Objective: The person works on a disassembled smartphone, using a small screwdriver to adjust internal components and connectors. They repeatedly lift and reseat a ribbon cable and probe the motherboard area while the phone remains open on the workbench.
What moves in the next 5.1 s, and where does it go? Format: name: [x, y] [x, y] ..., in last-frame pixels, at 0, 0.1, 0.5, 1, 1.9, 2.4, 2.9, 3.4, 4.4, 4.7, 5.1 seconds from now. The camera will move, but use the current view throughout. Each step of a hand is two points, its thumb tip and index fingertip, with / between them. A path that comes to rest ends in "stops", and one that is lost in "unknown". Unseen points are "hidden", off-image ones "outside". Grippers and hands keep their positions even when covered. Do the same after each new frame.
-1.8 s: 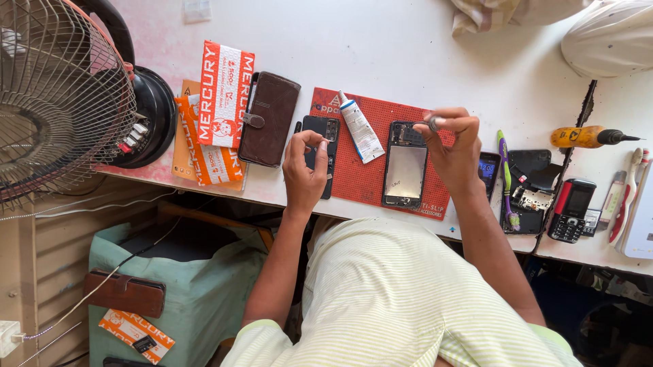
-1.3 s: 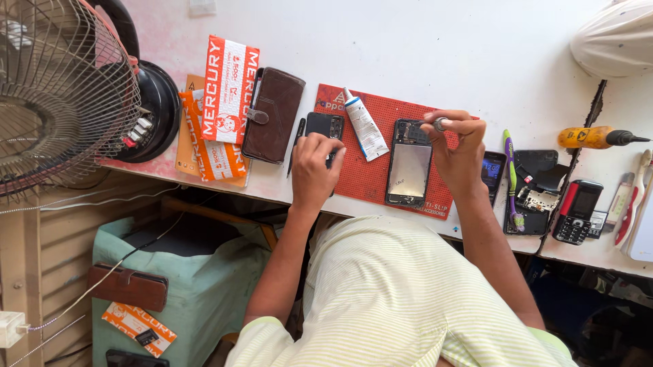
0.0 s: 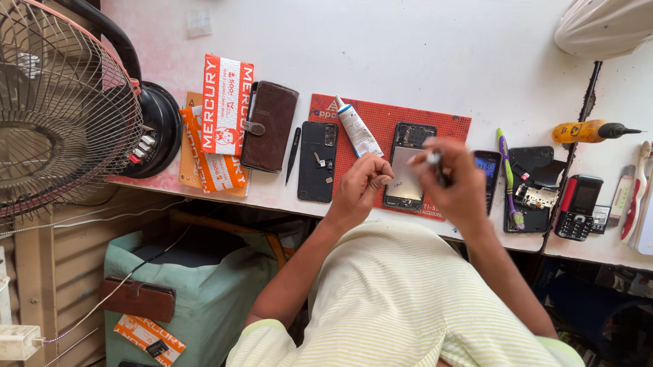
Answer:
small precision screwdriver: [437, 166] [427, 189] [416, 194] [418, 194] [439, 199] [512, 170] [494, 171] [456, 199] [445, 183] [431, 171] [424, 155]
left hand: [390, 175]/[386, 175] [391, 178]/[391, 179] [396, 184]/[394, 187] [401, 186]/[400, 188] [404, 190]/[407, 197] [399, 187]/[402, 197] [389, 185]/[393, 193] [394, 180]/[399, 189] [392, 178]/[396, 183] [387, 175]/[387, 174] [386, 163]/[387, 161]
right hand: [422, 167]/[434, 145] [408, 189]/[420, 167] [400, 199]/[412, 178] [407, 197]/[431, 179] [416, 203]/[446, 181] [492, 167]/[512, 159] [478, 173]/[494, 152] [452, 198]/[489, 202] [446, 187]/[480, 182] [437, 174]/[466, 164] [424, 162]/[448, 151]

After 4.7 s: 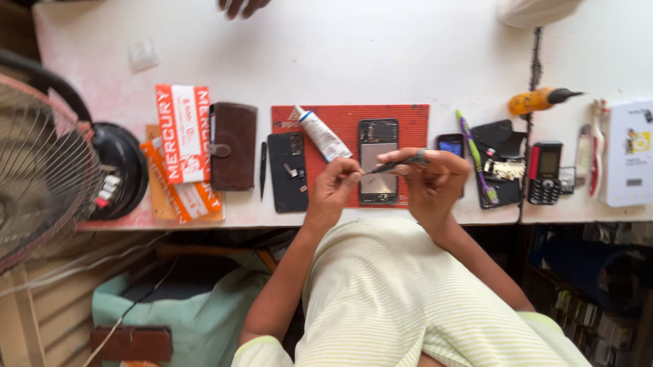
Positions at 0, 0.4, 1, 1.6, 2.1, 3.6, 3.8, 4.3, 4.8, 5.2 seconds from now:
small precision screwdriver: [398, 163] [388, 149] [381, 134] [381, 136] [374, 134] [380, 134] [375, 138] [363, 145] [384, 149] [386, 136]
left hand: [359, 174]/[360, 173] [357, 161]/[358, 159] [346, 148]/[365, 136] [347, 147]/[363, 136] [320, 145]/[324, 138] [329, 168]/[324, 169] [335, 167]/[328, 162] [328, 167]/[321, 167] [321, 164]/[316, 162] [333, 166]/[326, 166]
right hand: [404, 165]/[428, 152] [390, 155]/[409, 141] [377, 138]/[388, 131] [376, 139]/[387, 132] [372, 147]/[384, 136] [371, 139]/[388, 130] [374, 137]/[383, 132] [360, 152]/[367, 145] [379, 150]/[387, 140] [375, 141]/[396, 129]

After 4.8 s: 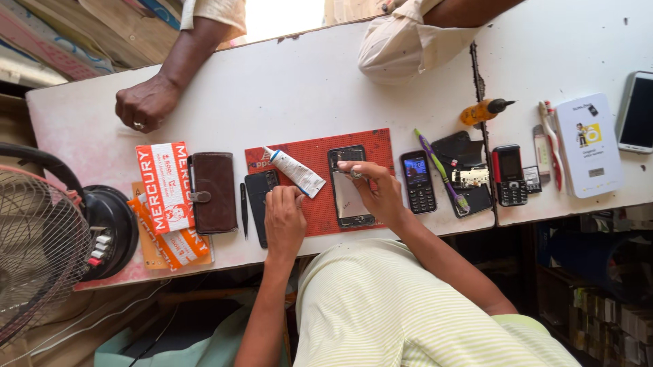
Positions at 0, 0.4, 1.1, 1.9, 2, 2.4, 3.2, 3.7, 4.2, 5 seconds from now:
small precision screwdriver: [354, 174] [356, 162] [444, 144] [390, 173] [388, 174] [388, 179] [386, 195] [396, 198] [392, 205] [388, 210]
left hand: [302, 196]/[296, 195] [313, 196]/[307, 197] [333, 196]/[322, 189] [351, 198]/[343, 191] [348, 197]/[341, 191] [349, 202]/[341, 196] [353, 211]/[346, 207] [356, 217]/[347, 214] [355, 226]/[346, 222] [356, 230]/[350, 226]
right hand: [351, 176]/[355, 166] [347, 168]/[364, 155] [433, 140]/[450, 135] [396, 166]/[419, 160] [394, 166]/[417, 160] [392, 173]/[416, 165] [387, 194]/[411, 177] [398, 195]/[424, 183] [395, 203]/[423, 192] [391, 212]/[409, 197]

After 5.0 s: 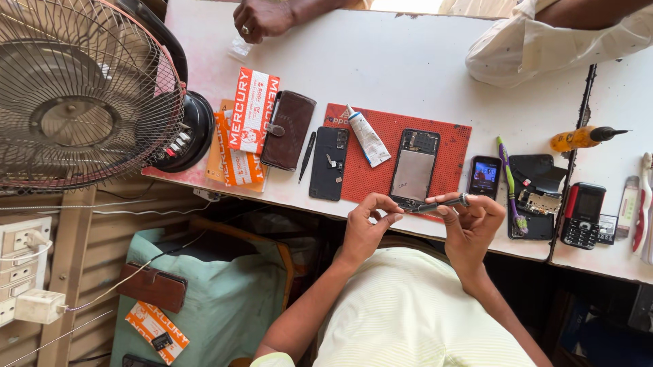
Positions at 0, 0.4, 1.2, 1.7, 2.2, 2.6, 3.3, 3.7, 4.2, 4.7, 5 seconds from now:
small precision screwdriver: [441, 204] [436, 203] [438, 207] [433, 212] [432, 213] [431, 215] [418, 213] [425, 209] [415, 213] [426, 201] [470, 231]
left hand: [401, 214]/[396, 208] [405, 206]/[403, 195] [400, 205]/[416, 194] [395, 206]/[411, 198] [393, 205]/[408, 196] [361, 181]/[362, 173] [364, 166]/[359, 168] [363, 165]/[357, 166] [383, 192]/[378, 190] [399, 210]/[392, 202] [404, 227]/[394, 218]
right hand: [443, 208]/[469, 199] [436, 209]/[459, 201] [433, 212]/[448, 206] [427, 216]/[441, 211] [424, 217]/[439, 212] [418, 219]/[436, 214] [418, 217]/[423, 214] [417, 211]/[432, 204] [414, 218]/[419, 212] [423, 208]/[440, 195] [450, 231]/[507, 229]

